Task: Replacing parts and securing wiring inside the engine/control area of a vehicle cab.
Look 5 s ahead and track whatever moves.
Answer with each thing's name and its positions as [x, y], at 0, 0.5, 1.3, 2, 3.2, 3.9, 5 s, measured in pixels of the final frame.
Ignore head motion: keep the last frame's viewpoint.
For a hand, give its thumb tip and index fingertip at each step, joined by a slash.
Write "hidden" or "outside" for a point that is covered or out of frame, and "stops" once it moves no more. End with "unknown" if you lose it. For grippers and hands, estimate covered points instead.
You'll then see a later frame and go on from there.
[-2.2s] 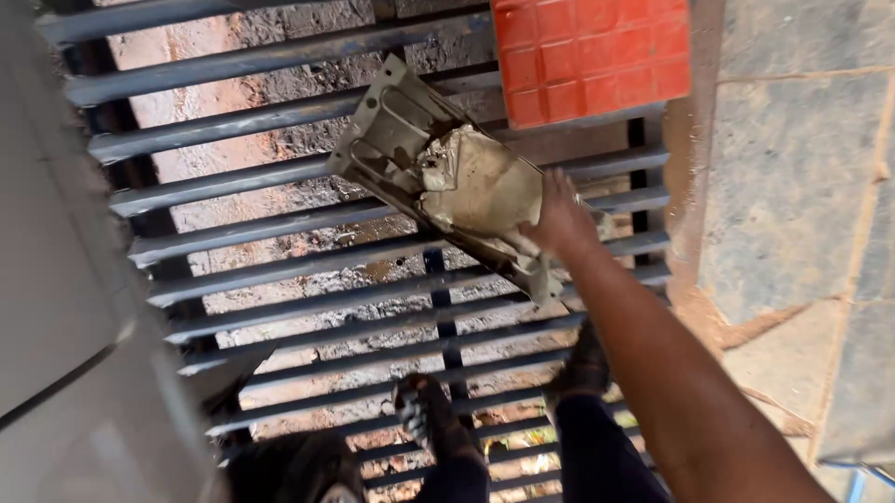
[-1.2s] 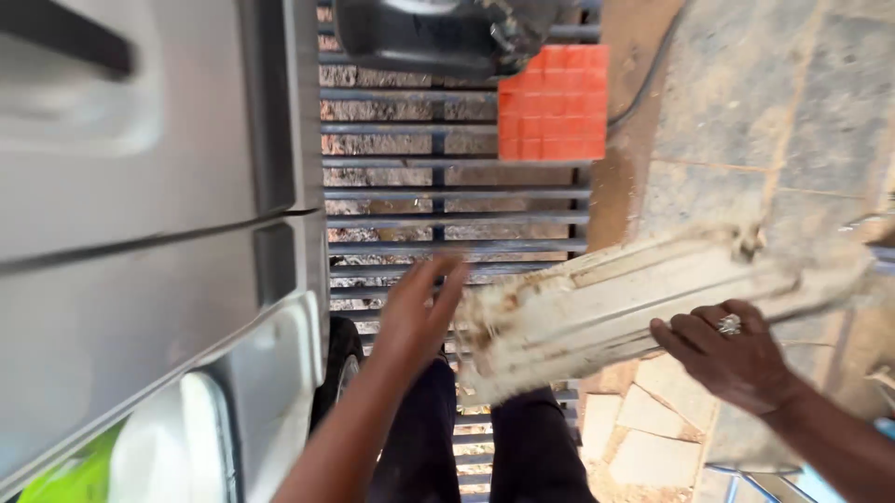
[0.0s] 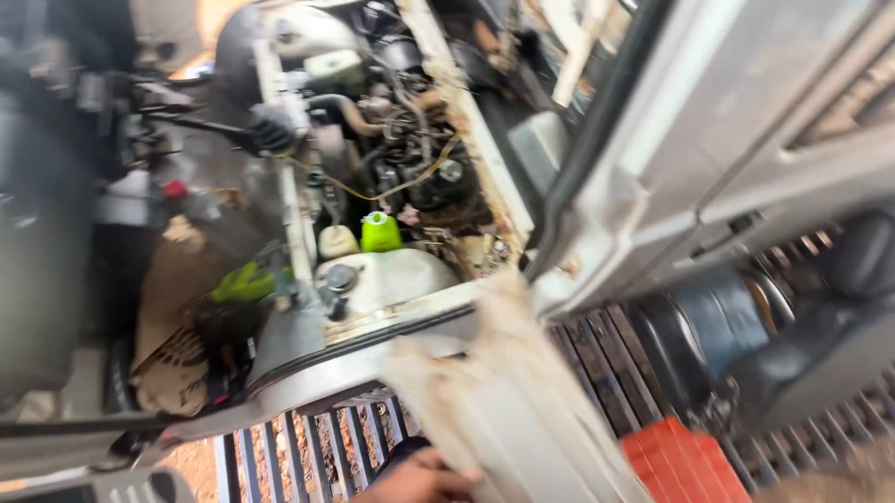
rusty white metal cover panel: [510, 412] [381, 299] [390, 111] [372, 109] [360, 118] [365, 122] [353, 131]
yellow and white wire: [385, 194] [385, 194] [385, 194] [385, 194] [375, 175] [363, 166] [353, 175]
left hand: [475, 478]/[486, 465] [354, 338]/[369, 334] [300, 200]/[288, 198] [300, 191]/[295, 190] [299, 193]/[291, 186] [285, 182]/[279, 176] [271, 156]/[273, 170]

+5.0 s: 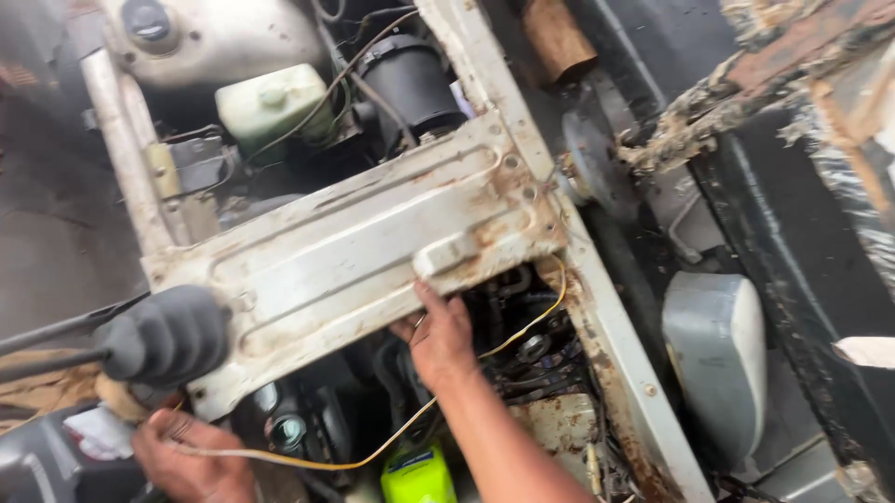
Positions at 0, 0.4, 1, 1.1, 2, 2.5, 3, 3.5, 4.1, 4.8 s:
rusty white metal cover panel: [357, 258] [358, 253] [372, 229] [372, 246] [361, 242] [363, 263] [391, 276] [384, 292] [364, 286] [368, 286]
yellow and white wire: [392, 440] [413, 435] [419, 441] [419, 441] [435, 343] [425, 391] [430, 437] stops
left hand: [164, 415]/[181, 420] [168, 437]/[188, 436] [521, 378]/[505, 343] [575, 296]/[559, 281] [666, 223]/[671, 187] [650, 267]/[633, 230] [277, 433]/[232, 421] [272, 431]/[226, 423] [264, 424]/[225, 412] [271, 417]/[226, 405]
right hand: [422, 288]/[424, 277] [425, 264]/[421, 253] [420, 258]/[413, 253] [420, 259]/[413, 253] [482, 304]/[472, 298] [461, 297]/[452, 293] [445, 298]/[437, 293] [446, 305]/[445, 294] [440, 303]/[440, 297] [440, 310]/[445, 301]

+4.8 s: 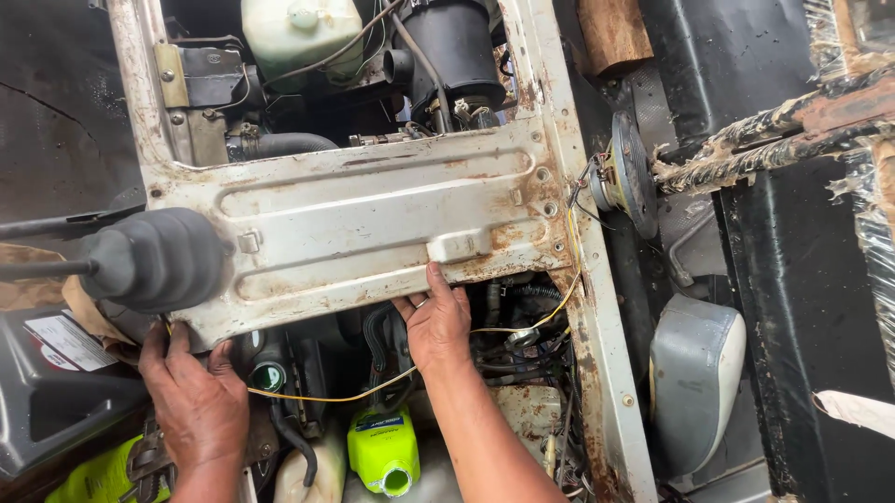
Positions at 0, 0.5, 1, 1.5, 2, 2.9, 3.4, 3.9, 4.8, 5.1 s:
rusty white metal cover panel: [371, 224] [379, 204] stops
left hand: [229, 344]/[179, 323] [252, 342]/[247, 335] outside outside outside unknown
right hand: [434, 266]/[437, 257] [439, 303]/[441, 287] [411, 390]/[407, 379] unknown

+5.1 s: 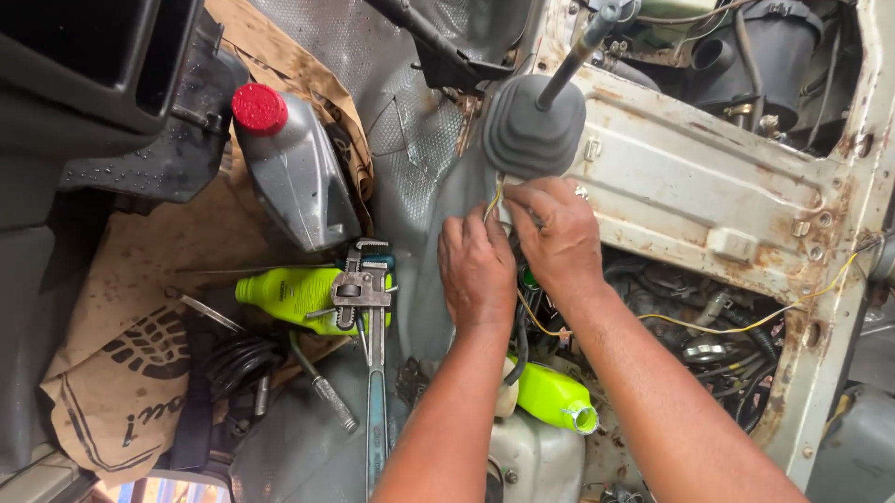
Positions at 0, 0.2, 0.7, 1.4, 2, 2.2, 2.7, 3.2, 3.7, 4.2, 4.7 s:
handful of small bolts: hidden hidden hidden hidden [437, 244] [435, 258] [441, 254] [485, 245] [477, 237] hidden hidden
small metal bolt: hidden hidden hidden hidden hidden hidden hidden hidden [545, 248] [582, 141] [567, 136]
left hand: [495, 216]/[483, 205] [496, 215]/[482, 203] [499, 211]/[482, 199] [490, 215]/[478, 200] [428, 218]/[456, 199] [399, 235]/[444, 199] [414, 243]/[454, 192] [467, 230]/[508, 197] [469, 217]/[488, 200] [474, 222]/[480, 217] [476, 223]/[476, 216]
right hand: [511, 202]/[509, 190] [508, 199]/[507, 183] [506, 196]/[510, 183] [508, 197]/[515, 187] [508, 193]/[515, 184] [507, 193]/[513, 182] [495, 247]/[497, 226] [489, 269]/[505, 252] [549, 249]/[559, 236] [582, 153]/[588, 137] [560, 149]/[569, 138]

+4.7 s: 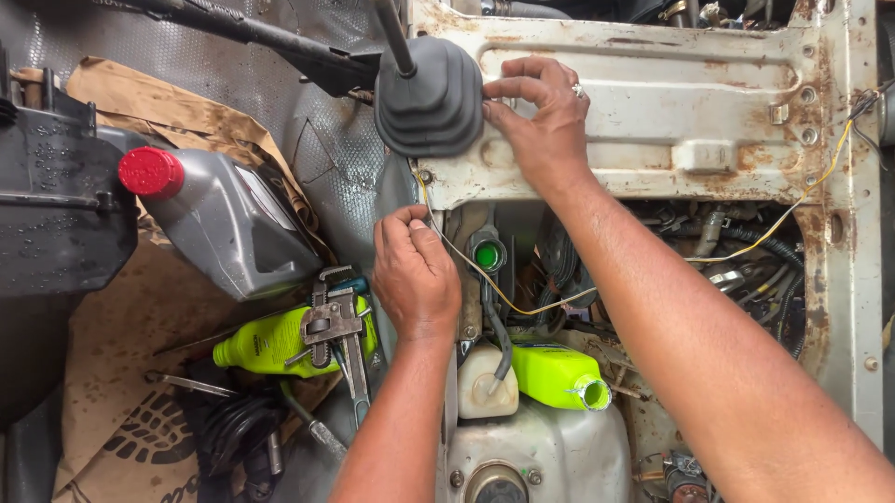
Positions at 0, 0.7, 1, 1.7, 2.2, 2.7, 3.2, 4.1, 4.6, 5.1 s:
small metal bolt: hidden hidden hidden hidden hidden hidden hidden [511, 178] [465, 4] [421, 21]
left hand: [417, 223]/[417, 214] [417, 220]/[417, 212] [417, 218]/[418, 210] [418, 217]/[417, 209] [417, 217]/[418, 209] [417, 217]/[417, 209] [374, 242]/[416, 211] [410, 224]/[428, 205] [416, 188]/[402, 205] [420, 183]/[400, 200]
right hand: [484, 115]/[487, 100] [481, 119]/[492, 109] [493, 117]/[499, 107] [495, 113]/[500, 98] [496, 113]/[502, 101] [495, 118]/[498, 98] [495, 111]/[499, 93] [515, 199]/[511, 171] [479, 12]/[472, 0] [437, 35]/[421, 32]

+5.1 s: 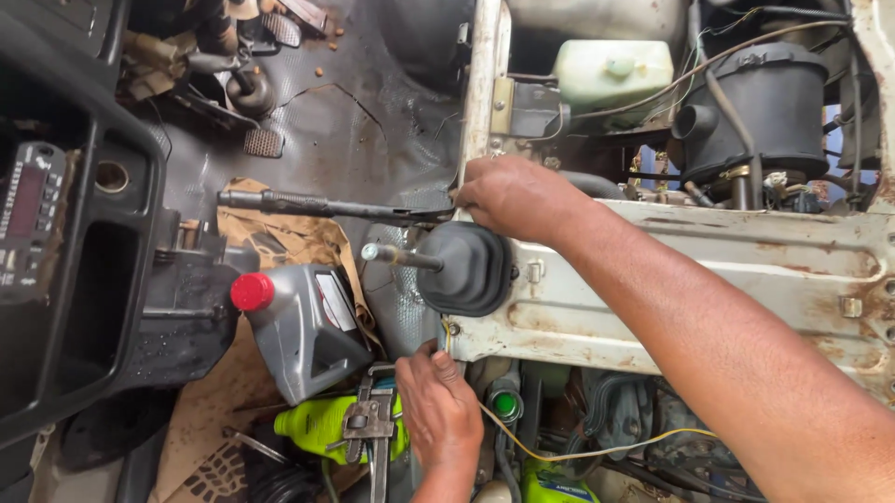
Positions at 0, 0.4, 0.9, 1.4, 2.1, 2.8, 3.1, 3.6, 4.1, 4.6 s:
small metal bolt: [459, 200] [445, 196] [439, 197] [438, 196] [437, 195] stops
right hand: [471, 212]/[459, 207] [450, 207]/[457, 198] [449, 205]/[459, 205] [467, 203]/[468, 201] [447, 203]/[456, 201] [462, 209]/[461, 202] [453, 212]/[459, 194] [454, 208]/[476, 193] [459, 207]/[456, 200] [451, 210]/[451, 194]

